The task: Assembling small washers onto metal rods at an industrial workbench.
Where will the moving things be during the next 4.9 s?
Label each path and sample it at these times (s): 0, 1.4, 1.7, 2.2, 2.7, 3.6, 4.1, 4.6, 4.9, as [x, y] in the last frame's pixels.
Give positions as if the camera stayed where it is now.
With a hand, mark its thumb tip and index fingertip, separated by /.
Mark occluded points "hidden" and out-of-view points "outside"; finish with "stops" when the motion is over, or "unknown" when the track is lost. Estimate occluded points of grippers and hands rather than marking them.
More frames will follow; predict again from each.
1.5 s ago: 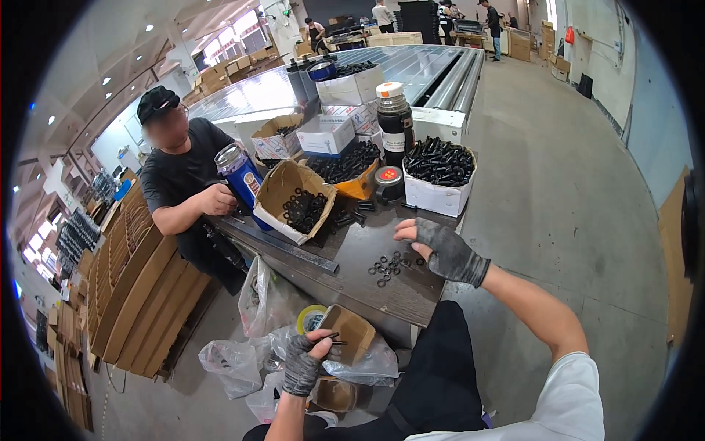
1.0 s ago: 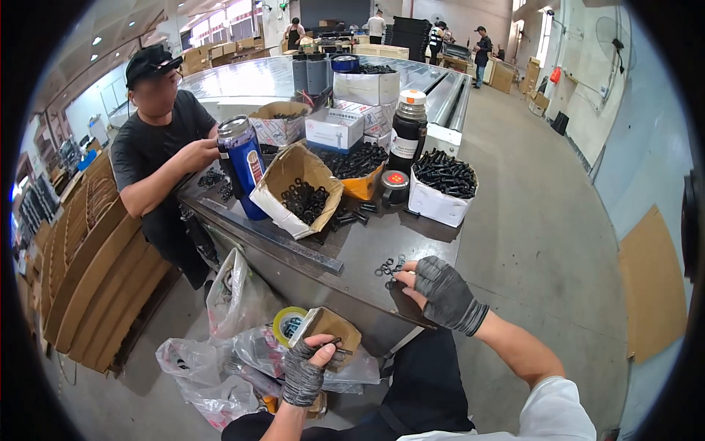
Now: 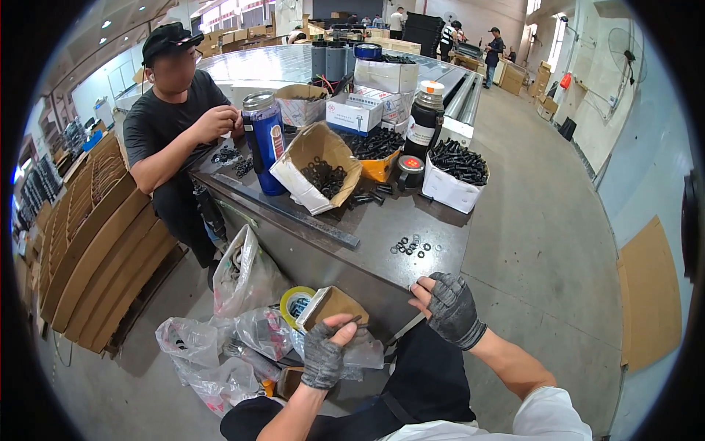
bunch of black bolts: [357, 323] [389, 321] [384, 320] [384, 320] [381, 318] [378, 322] [377, 321] [378, 320] [387, 327]
few small black washers: [413, 289] [398, 315] [390, 321] [389, 321] [388, 321] hidden hidden hidden hidden
left hand: [352, 326]/[352, 317] [379, 325]/[381, 316] [374, 323]/[374, 316] [373, 322]/[374, 316] [372, 322]/[371, 316] [368, 322]/[372, 317] [365, 323]/[368, 318] [363, 319]/[374, 316] [378, 327]/[382, 321]
right hand: [415, 304]/[414, 287] [405, 313]/[402, 308] [399, 326]/[398, 320] [406, 321]/[406, 315] [392, 329]/[396, 321] [392, 328]/[393, 324] [388, 333]/[390, 328] [397, 325]/[398, 318] [392, 334]/[390, 321]

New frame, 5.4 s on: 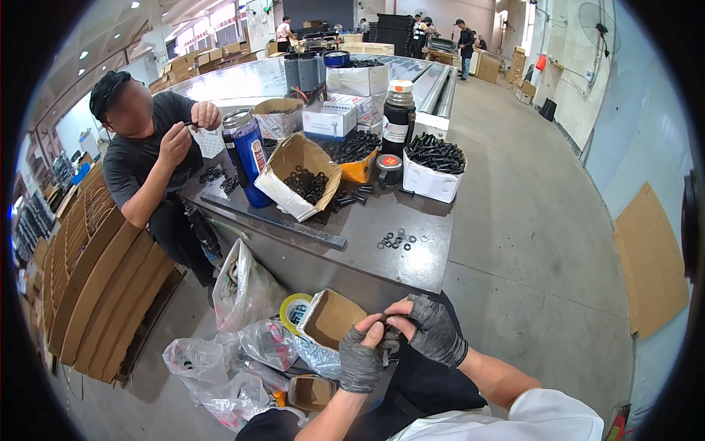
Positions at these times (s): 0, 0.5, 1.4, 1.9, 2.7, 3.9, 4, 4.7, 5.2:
bunch of black bolts: [389, 324] [379, 321] [384, 319] [384, 317] [388, 319] [385, 334] [384, 350] [369, 361] [370, 365]
left hand: [378, 326]/[381, 315] [367, 320]/[371, 313] [375, 322]/[380, 316] [375, 319]/[380, 312] [377, 324]/[381, 317] [372, 335]/[379, 328] [377, 351]/[383, 345] [363, 364]/[367, 357] [369, 364]/[367, 351]
right hand: [394, 319]/[393, 311] [412, 262]/[409, 253] [390, 317]/[390, 308] [429, 248]/[430, 239] [396, 317]/[395, 307] [386, 335]/[381, 329] [388, 347]/[383, 340] [376, 364]/[370, 352] [374, 358]/[369, 353]

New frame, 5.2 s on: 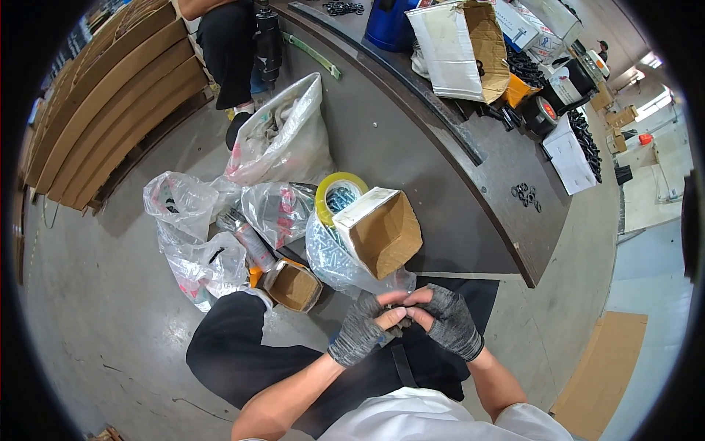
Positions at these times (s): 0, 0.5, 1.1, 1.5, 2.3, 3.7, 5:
bunch of black bolts: [403, 312] [382, 264] [366, 271] hidden hidden hidden hidden
bunch of black bolts: [501, 114] [501, 114] [501, 114] [501, 114] [492, 117] [446, 270] [447, 273]
left hand: [403, 311]/[403, 290] [365, 292]/[365, 282] [362, 284]/[365, 273] [362, 284]/[363, 272] [304, 256]/[295, 236] [444, 290]/[457, 258] [440, 283]/[438, 261]
right hand: [415, 307]/[414, 299] [388, 271]/[381, 258] [374, 283]/[365, 271] [388, 283]/[373, 263] [502, 132]/[510, 120] [455, 298]/[453, 280] [459, 281]/[464, 268]

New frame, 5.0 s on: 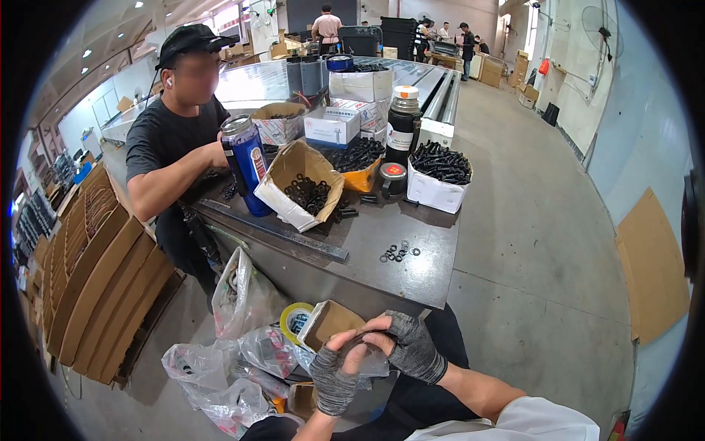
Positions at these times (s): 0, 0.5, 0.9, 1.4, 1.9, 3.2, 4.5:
bunch of black bolts: [359, 338] [352, 334] [362, 334] [375, 333] [372, 332] [391, 334] [387, 340]
few small black washers: [397, 257] [396, 255] [407, 289] [399, 316] [368, 342] hidden hidden
left hand: [361, 347]/[352, 334] [348, 339]/[345, 330] [352, 339]/[350, 331] [362, 341]/[363, 332] [348, 338]/[354, 332] [371, 343]/[377, 338] [370, 344]/[377, 338]
right hand: [367, 340]/[365, 330] [416, 273]/[403, 259] [414, 311]/[410, 291] [405, 315]/[405, 312] [375, 340]/[376, 338] [382, 327]/[379, 323] [423, 251]/[427, 241]

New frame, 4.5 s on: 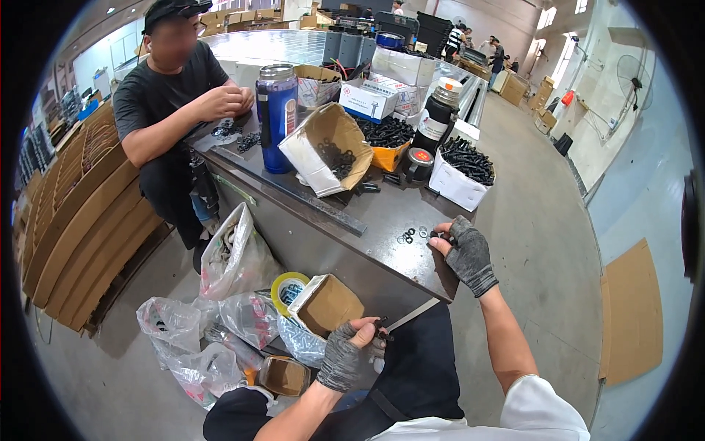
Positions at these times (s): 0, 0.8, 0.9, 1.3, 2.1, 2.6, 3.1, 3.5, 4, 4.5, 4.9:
bunch of black bolts: [381, 325] [371, 322] [370, 320] [361, 320] [370, 350] [344, 329] [334, 332] stops
left hand: [370, 325]/[377, 320] [356, 321]/[362, 315] [357, 321]/[362, 316] [348, 324]/[352, 319] [373, 355]/[373, 343] [356, 365]/[356, 358] [334, 348]/[343, 345] [336, 346]/[344, 341] [338, 346]/[340, 346] [368, 366]/[370, 356] [378, 357]/[382, 353]
right hand: [437, 240]/[442, 231] [386, 326]/[384, 322] [385, 322]/[382, 317] [377, 323]/[372, 316] [380, 347]/[377, 341] [359, 337]/[352, 328] [347, 349]/[337, 336] [349, 343]/[335, 329] [352, 339]/[337, 326] [375, 343]/[371, 338] [375, 196]/[376, 181]

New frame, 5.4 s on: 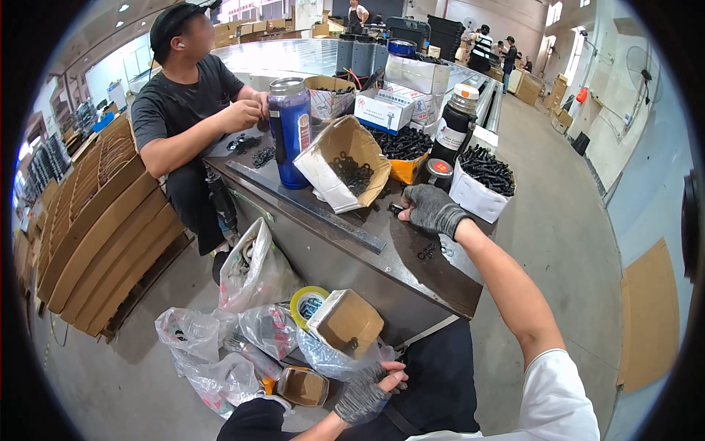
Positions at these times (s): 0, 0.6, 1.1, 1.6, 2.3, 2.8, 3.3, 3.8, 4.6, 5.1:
bunch of black bolts: [397, 209] [381, 358] [383, 354] [384, 357] [376, 352] [382, 357] [383, 356] [374, 353] stops
few small black washers: hidden [429, 255] [429, 255] [427, 255] [438, 261] [386, 353] hidden hidden hidden hidden
left hand: [398, 375]/[401, 368] [382, 368]/[378, 350] [373, 359]/[373, 347] [373, 357]/[376, 350] [371, 356]/[375, 346] [374, 359]/[380, 353] [376, 356]/[384, 349] [365, 350]/[371, 342] [362, 349]/[368, 343] [368, 351]/[374, 344]
right hand: [401, 218]/[409, 207] [387, 365]/[385, 354] [399, 357]/[399, 345] [438, 260]/[436, 249] [448, 261]/[446, 258] [394, 346]/[388, 346] [392, 350]/[385, 344] [383, 353]/[384, 344] [428, 284]/[430, 264] [442, 305]/[444, 302]

